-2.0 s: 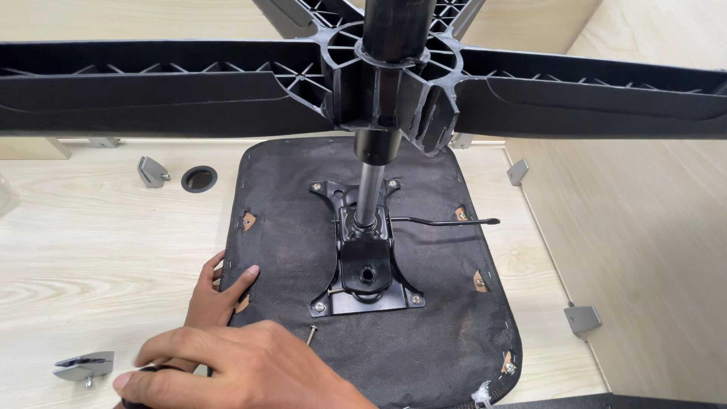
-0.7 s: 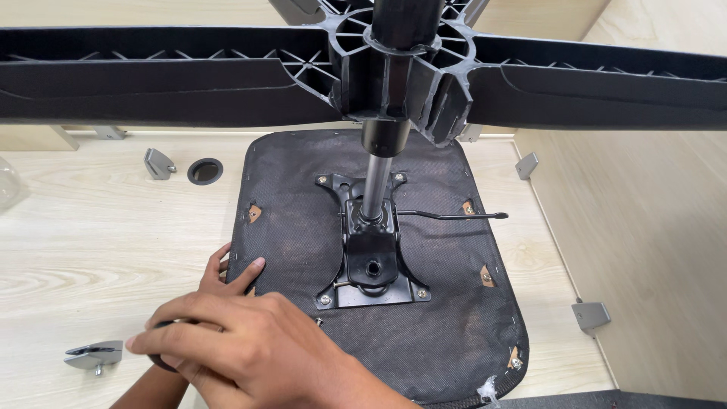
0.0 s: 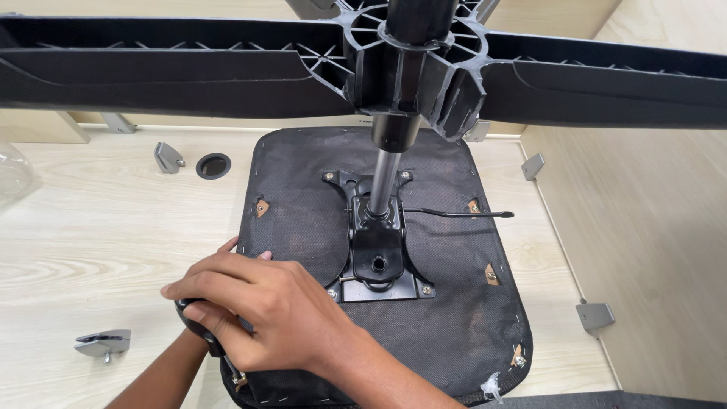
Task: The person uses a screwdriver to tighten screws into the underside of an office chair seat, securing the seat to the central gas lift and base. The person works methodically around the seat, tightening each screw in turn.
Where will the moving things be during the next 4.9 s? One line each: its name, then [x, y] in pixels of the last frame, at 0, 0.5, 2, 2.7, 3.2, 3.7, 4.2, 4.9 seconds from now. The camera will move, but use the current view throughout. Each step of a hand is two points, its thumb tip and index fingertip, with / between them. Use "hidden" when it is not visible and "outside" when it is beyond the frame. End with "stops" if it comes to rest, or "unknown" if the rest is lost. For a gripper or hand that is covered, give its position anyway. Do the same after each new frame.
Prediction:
black-handled screwdriver: [207, 335] [208, 335] [187, 353] [183, 353] [203, 334] [216, 347] [215, 340] [204, 336]
silver screw: [240, 381] [238, 380] hidden hidden [237, 380] [232, 388] [223, 390] [216, 384]
left hand: [268, 275]/[268, 251] [271, 279]/[271, 254] [271, 260]/[243, 239] [267, 259]/[238, 248] [265, 282]/[273, 256] [269, 276]/[270, 255] [265, 283]/[243, 240] [264, 273]/[241, 237]
right hand: [188, 313]/[175, 299] [179, 333]/[182, 309] [168, 382]/[170, 338] [187, 349]/[157, 335] [175, 353]/[184, 321] [190, 329]/[190, 308] [210, 311]/[189, 298] [203, 319]/[182, 300]

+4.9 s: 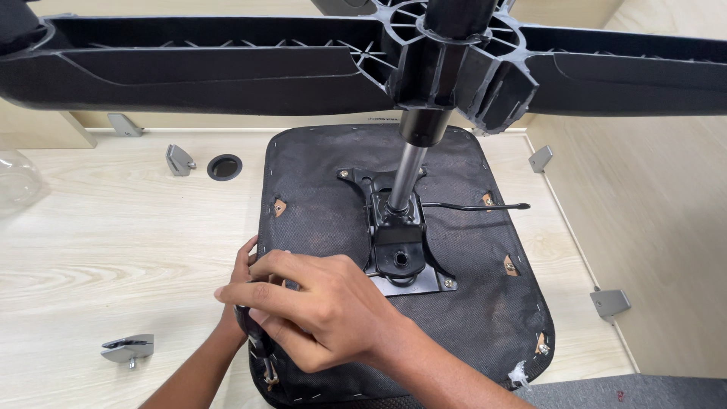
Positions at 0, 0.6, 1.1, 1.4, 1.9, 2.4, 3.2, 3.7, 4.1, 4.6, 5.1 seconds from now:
black-handled screwdriver: [254, 332] [253, 318] [251, 315] [250, 318] [254, 324] [262, 318] [260, 326] [262, 321] [256, 322] [255, 330] [265, 303]
silver screw: [270, 379] [270, 375] [272, 368] [274, 364] [273, 367] [272, 373] [272, 374] [275, 371] [273, 372] stops
left hand: [284, 271]/[258, 237] [286, 267]/[268, 241] [279, 261]/[262, 243] [290, 265]/[270, 235] [289, 267]/[260, 237] [289, 276]/[271, 239] [289, 280]/[290, 255] [285, 276]/[271, 242] [291, 282]/[291, 256] [289, 277]/[290, 251] [292, 282]/[264, 241]
right hand: [252, 315]/[230, 296] [232, 324]/[233, 295] [235, 326]/[226, 296] [249, 306]/[223, 289] [251, 304]/[232, 287] [256, 287]/[242, 268] [254, 301]/[236, 291] [258, 300]/[231, 284] [255, 304]/[226, 288] [240, 312]/[224, 294] [233, 308]/[241, 280]

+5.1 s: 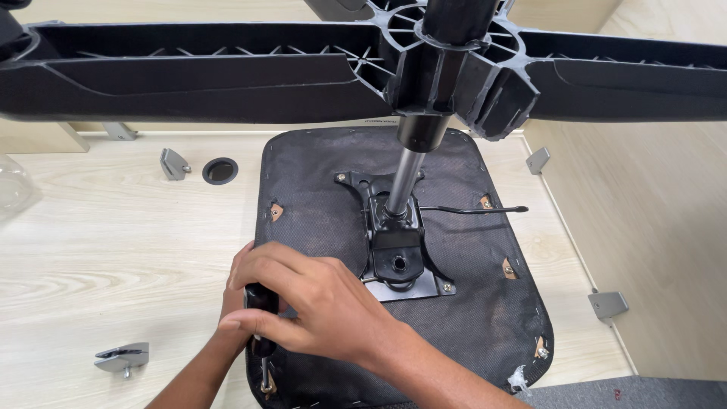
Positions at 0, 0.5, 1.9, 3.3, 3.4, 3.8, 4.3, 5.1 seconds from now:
black-handled screwdriver: [262, 312] [243, 333] [247, 326] [242, 341] [243, 344] [245, 326] [245, 329] [248, 345]
left hand: [289, 287]/[261, 245] [284, 272]/[283, 258] [281, 275]/[284, 258] [286, 280]/[286, 257] [278, 270]/[268, 250] [284, 279]/[284, 257] [285, 265]/[259, 247] [284, 264]/[257, 248]
right hand: [230, 319]/[239, 289] [223, 349]/[220, 318] [225, 339]/[220, 306] [235, 326]/[213, 306] [226, 334]/[218, 304] [228, 332]/[218, 306] [216, 352]/[215, 316] [249, 332]/[217, 313]

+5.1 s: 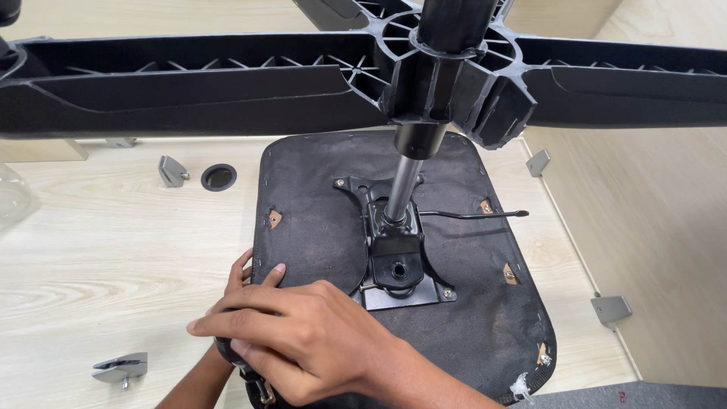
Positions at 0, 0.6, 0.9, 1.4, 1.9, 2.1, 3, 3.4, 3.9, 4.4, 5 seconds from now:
black-handled screwdriver: [241, 364] [258, 343] [262, 339] [263, 340] [261, 349] [260, 344] [269, 348] [269, 342] stops
silver screw: [268, 399] [267, 398] [261, 402] [259, 404] [258, 405] [257, 406] outside outside [259, 405] stops
left hand: [282, 272]/[254, 256] [286, 289]/[256, 246] [290, 289]/[256, 246] [287, 283]/[252, 244] [287, 282]/[252, 243] [287, 286]/[252, 243] [278, 271]/[251, 244] stops
right hand: [242, 350]/[209, 331] [258, 323]/[234, 302] [268, 310]/[244, 291] [252, 314]/[257, 292] [247, 331]/[255, 307] [264, 317]/[245, 297] [237, 336]/[266, 302] [260, 318]/[267, 296] [247, 328]/[263, 291] [243, 337]/[282, 296] [253, 322]/[278, 288]

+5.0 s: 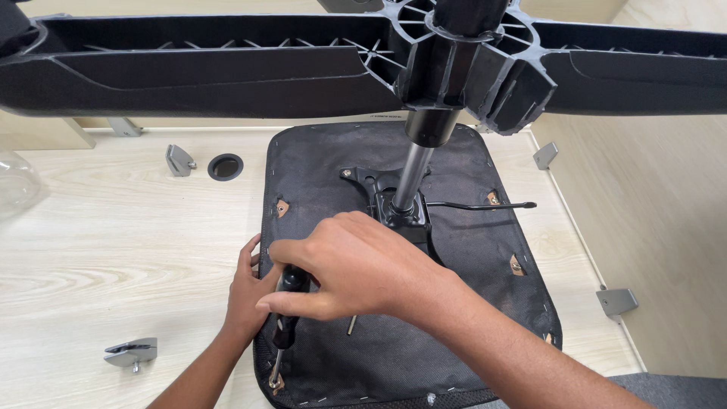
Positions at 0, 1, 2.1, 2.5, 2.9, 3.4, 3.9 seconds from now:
right hand: [269, 302]/[292, 272] [265, 308]/[274, 276] [260, 308]/[289, 275] [279, 317]/[292, 278] [266, 311]/[284, 276] [283, 322]/[293, 271] [270, 315]/[336, 286]

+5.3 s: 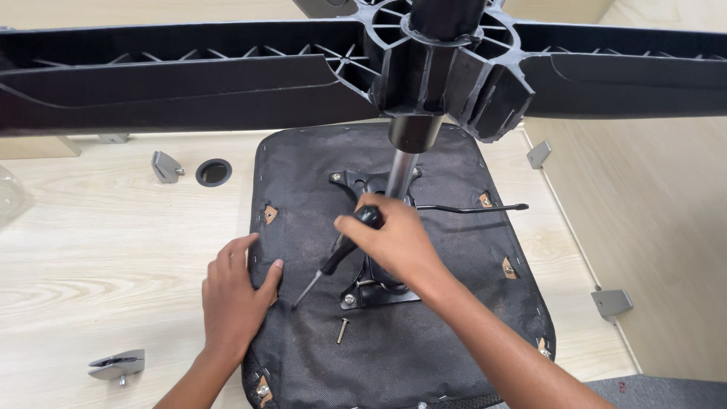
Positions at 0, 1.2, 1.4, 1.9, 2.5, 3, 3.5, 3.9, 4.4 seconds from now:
black-handled screwdriver: [340, 252] [347, 202] [341, 200] [330, 203] [338, 205] [336, 203] [332, 204] [297, 221] [286, 238]
long silver screw: [342, 331] [342, 331] [325, 321] [315, 303] [258, 267] [265, 287] stops
left hand: [279, 266]/[253, 240] [344, 320]/[326, 315] [334, 330]/[309, 315] [315, 309]/[311, 301] [254, 275]/[255, 269] [264, 299]/[259, 288] [272, 300]/[267, 287] stops
right hand: [341, 223]/[363, 236] [339, 190]/[346, 183] [333, 190]/[341, 185] [319, 193]/[330, 187] [325, 191]/[340, 195] [324, 189]/[340, 192] [320, 190]/[337, 192] [293, 202]/[302, 208] [278, 221]/[287, 223]

